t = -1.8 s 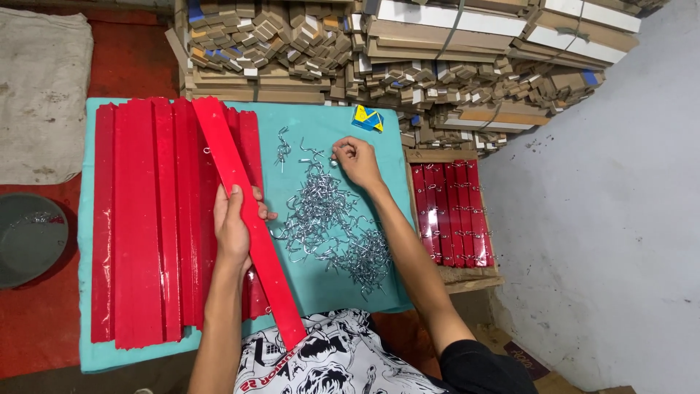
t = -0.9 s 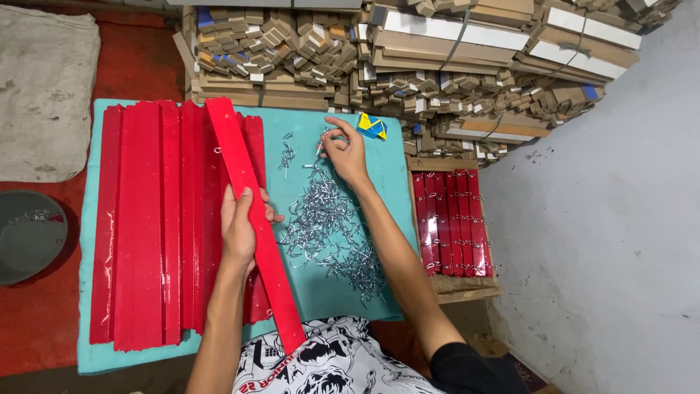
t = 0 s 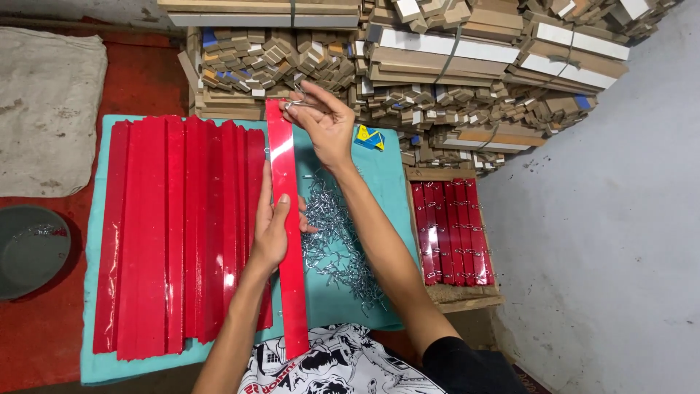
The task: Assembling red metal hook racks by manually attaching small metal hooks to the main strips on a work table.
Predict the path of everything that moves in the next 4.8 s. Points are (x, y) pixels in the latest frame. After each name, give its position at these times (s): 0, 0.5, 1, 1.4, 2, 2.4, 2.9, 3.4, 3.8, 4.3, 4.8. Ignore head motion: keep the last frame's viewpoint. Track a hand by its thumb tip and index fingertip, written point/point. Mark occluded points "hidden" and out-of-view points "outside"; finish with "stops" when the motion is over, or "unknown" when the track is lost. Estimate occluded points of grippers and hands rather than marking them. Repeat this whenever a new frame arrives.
long glossy red strip: (289, 227) (291, 228) (292, 228) (294, 230) (285, 226) (282, 229) (266, 229) (270, 229) (268, 227) (265, 226) (273, 230)
small metal hook: (294, 101) (297, 105) (295, 109) (293, 118) (275, 116) (270, 118) (240, 119) (248, 119) (246, 119) (241, 117) (255, 119)
left hand: (284, 196)/(270, 164) (288, 199)/(271, 167) (290, 200)/(273, 167) (294, 205)/(278, 169) (284, 202)/(265, 169) (280, 201)/(260, 169) (260, 200)/(236, 171) (264, 200)/(243, 170) (262, 199)/(241, 171) (260, 197)/(237, 168) (268, 198)/(246, 168)
right hand: (288, 110)/(302, 83) (294, 113)/(303, 85) (293, 115)/(298, 91) (291, 126)/(292, 106) (311, 127)/(316, 104) (308, 179)/(306, 173) (318, 167)/(323, 162) (326, 174)/(329, 170) (312, 190)/(310, 183) (293, 222)/(295, 219) (303, 185)/(295, 183)

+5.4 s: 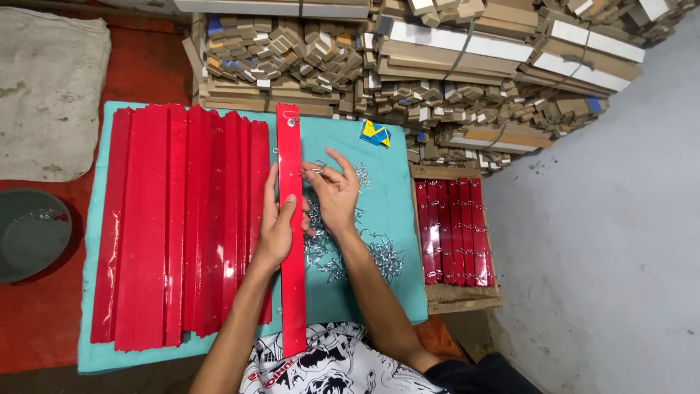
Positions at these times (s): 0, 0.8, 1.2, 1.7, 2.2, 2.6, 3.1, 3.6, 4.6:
long glossy red strip: (292, 229) (291, 226) (288, 231) (292, 234) (276, 226) (269, 219) (259, 225) (262, 223) (278, 213)
small metal hook: (290, 117) (290, 116) (282, 119) (288, 124) (262, 113) (248, 104) (232, 111) (237, 110) (263, 99)
small metal hook: (315, 169) (306, 165) (293, 176) (290, 180) (269, 172) (259, 166) (244, 171) (250, 167) (269, 155)
left hand: (291, 196)/(273, 166) (290, 199)/(269, 166) (286, 204)/(268, 170) (289, 207)/(271, 174) (284, 247)/(261, 213) (277, 242)/(252, 208) (269, 246)/(242, 214) (269, 242)/(244, 210) (284, 229)/(262, 197)
right hand: (309, 173)/(326, 150) (302, 171)/(311, 153) (288, 182)/(286, 174) (289, 186)/(286, 178) (317, 189)/(314, 180) (311, 198)/(312, 200) (338, 179)/(338, 176) (302, 224)/(310, 221) (320, 188)/(321, 180)

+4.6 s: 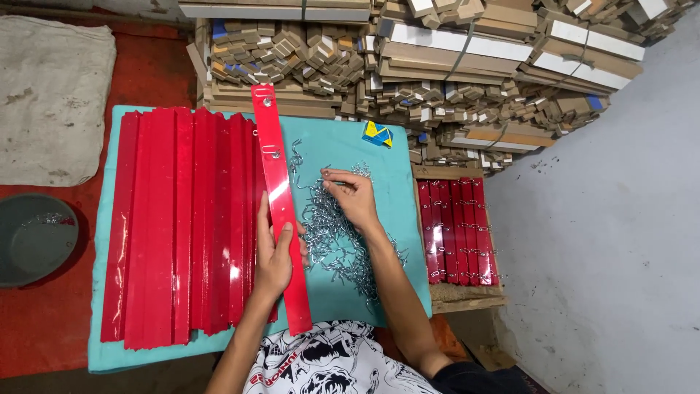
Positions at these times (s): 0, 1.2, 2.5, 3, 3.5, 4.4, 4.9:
long glossy red strip: (281, 209) (266, 207) (288, 197) (290, 199) (296, 200) (295, 199) (296, 193)
small metal hook: (265, 97) (242, 98) (283, 87) (289, 86) (296, 86) (295, 91) (297, 83)
small metal hook: (271, 152) (253, 151) (285, 139) (289, 138) (297, 139) (294, 143) (295, 136)
left hand: (287, 225)/(265, 194) (272, 224)/(249, 194) (293, 215)/(272, 181) (301, 218)/(275, 181) (306, 221)/(280, 184) (303, 223)/(280, 186) (308, 215)/(279, 176)
right hand: (321, 185)/(323, 177) (307, 216)/(304, 223) (298, 195)/(294, 192) (299, 196)/(294, 197) (300, 195)/(296, 189) (295, 207)/(295, 178) (301, 173)/(296, 168)

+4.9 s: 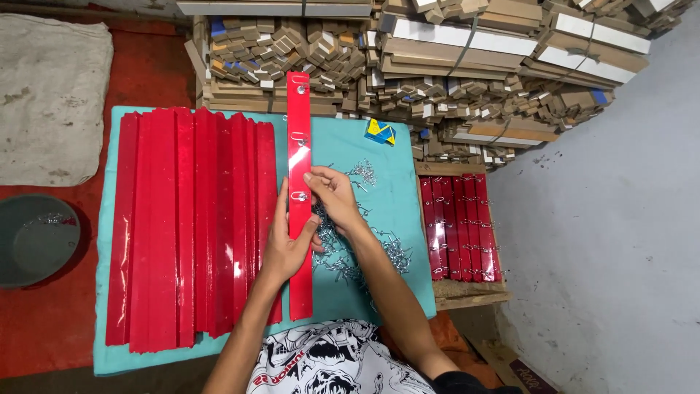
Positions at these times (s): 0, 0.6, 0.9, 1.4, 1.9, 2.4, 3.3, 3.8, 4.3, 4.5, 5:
long glossy red strip: (300, 196) (290, 156) (268, 150) (272, 148) (263, 149) (280, 141) (284, 144) (291, 145) (272, 135) (270, 131) (266, 130)
small metal hook: (300, 84) (291, 48) (257, 35) (265, 34) (250, 35) (278, 28) (285, 37) (291, 44) (263, 29) (263, 22) (254, 21)
small metal hook: (299, 138) (291, 99) (261, 90) (267, 90) (255, 89) (278, 80) (285, 87) (291, 90) (267, 77) (266, 71) (259, 71)
small metal hook: (299, 196) (289, 156) (266, 148) (272, 147) (262, 147) (279, 137) (285, 141) (290, 142) (271, 131) (270, 127) (265, 126)
small metal hook: hidden hidden (305, 183) (303, 170) (302, 164) (292, 188) (293, 199) (293, 199) (276, 191) (276, 189) (271, 188)
left hand: (313, 218)/(283, 178) (296, 223)/(277, 192) (279, 221)/(259, 188) (284, 217)/(263, 186) (287, 221)/(252, 188) (302, 215)/(268, 175) (300, 223)/(271, 180) (309, 221)/(279, 176) (264, 210)/(263, 172) stops
right hand: (304, 175)/(300, 170) (315, 163)/(310, 155) (318, 185)/(312, 176) (303, 194)/(305, 188) (304, 169)/(302, 160) (294, 191)/(296, 179) (291, 201)/(292, 199) (292, 209)/(293, 182) (346, 183)/(348, 176) (356, 187)/(355, 181) (357, 187)/(356, 184)

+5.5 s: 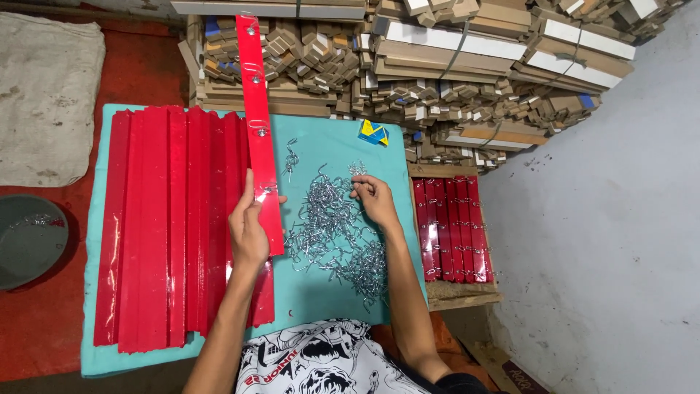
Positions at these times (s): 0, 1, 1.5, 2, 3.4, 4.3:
small metal hook: (249, 26) (258, 30) (256, 41) (248, 38) (254, 20) (248, 16)
small metal hook: (266, 189) (271, 190) (271, 195) (267, 195) (273, 184) (272, 176)
small metal hook: hidden hidden (357, 197) (360, 189) (319, 205) (282, 227)
right hand: (355, 185)/(350, 179) (352, 210)/(345, 190) (353, 201)/(349, 192) (367, 189)/(370, 169) (318, 210)/(323, 191) (284, 228)/(282, 226)

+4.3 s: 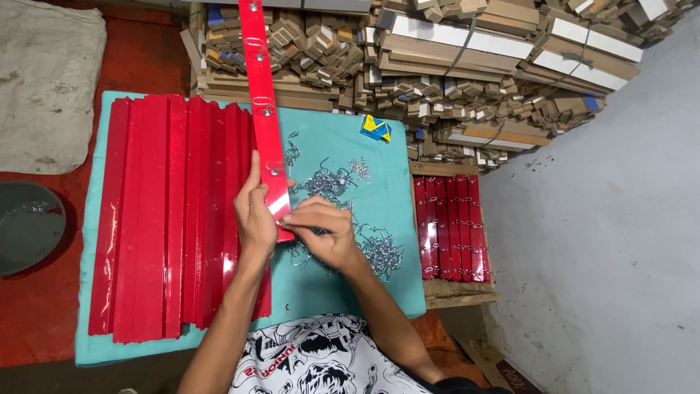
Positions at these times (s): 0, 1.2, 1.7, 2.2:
long glossy red strip: (265, 112) (270, 114) (261, 120) (284, 167)
small metal hook: (253, 4) (263, 10) (251, 17) (311, 54)
small metal hook: (257, 50) (266, 54) (255, 61) (298, 104)
small metal hook: (264, 106) (269, 106) (260, 114) (284, 160)
small metal hook: (272, 170) (277, 168) (268, 175) (265, 227)
small metal hook: (282, 222) (279, 223) (270, 232) (248, 291)
left hand: (261, 188)/(257, 152) (262, 185)/(261, 153) (253, 192)/(254, 160) (249, 239)/(262, 205)
right hand: (284, 223)/(282, 221) (283, 226)/(282, 224) (271, 235)/(277, 229) (333, 142)/(330, 129)

